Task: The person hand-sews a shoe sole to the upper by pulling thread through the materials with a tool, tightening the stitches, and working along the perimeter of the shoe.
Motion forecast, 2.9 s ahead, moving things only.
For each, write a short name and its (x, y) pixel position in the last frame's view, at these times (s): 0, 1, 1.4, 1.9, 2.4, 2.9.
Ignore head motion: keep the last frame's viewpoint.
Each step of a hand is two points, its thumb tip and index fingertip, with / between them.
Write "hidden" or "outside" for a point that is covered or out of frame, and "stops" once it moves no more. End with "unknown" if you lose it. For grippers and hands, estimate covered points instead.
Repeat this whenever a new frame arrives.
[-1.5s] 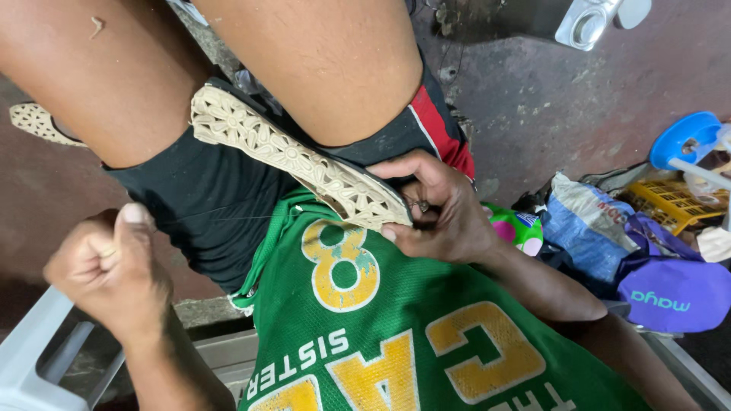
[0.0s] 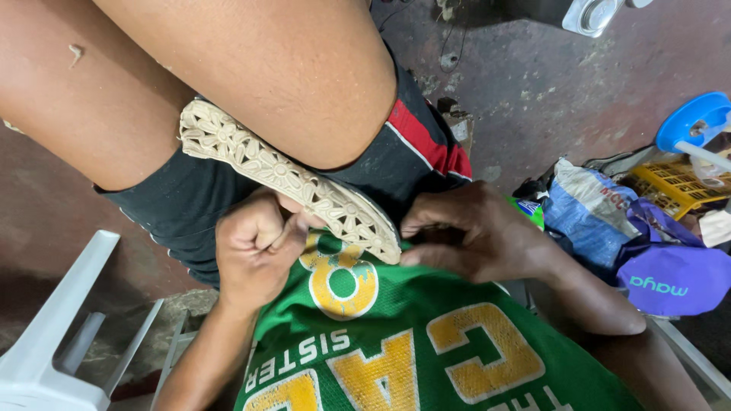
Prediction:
cream cutout shoe with black sole: (291, 183) (292, 189) (287, 183) (294, 199) (291, 195) (270, 183)
stitching awl: (427, 234) (420, 208) (417, 195) (466, 244) (357, 271) (361, 262)
left hand: (307, 226)/(280, 242) (332, 242)/(311, 237) (336, 245)/(314, 241) (317, 267)/(325, 212) (318, 279)/(320, 215) (333, 270)/(325, 230)
right hand: (405, 264)/(409, 234) (414, 189)/(417, 208) (433, 180)/(411, 208) (421, 224)/(394, 208) (379, 274)/(347, 261) (391, 271)/(356, 251)

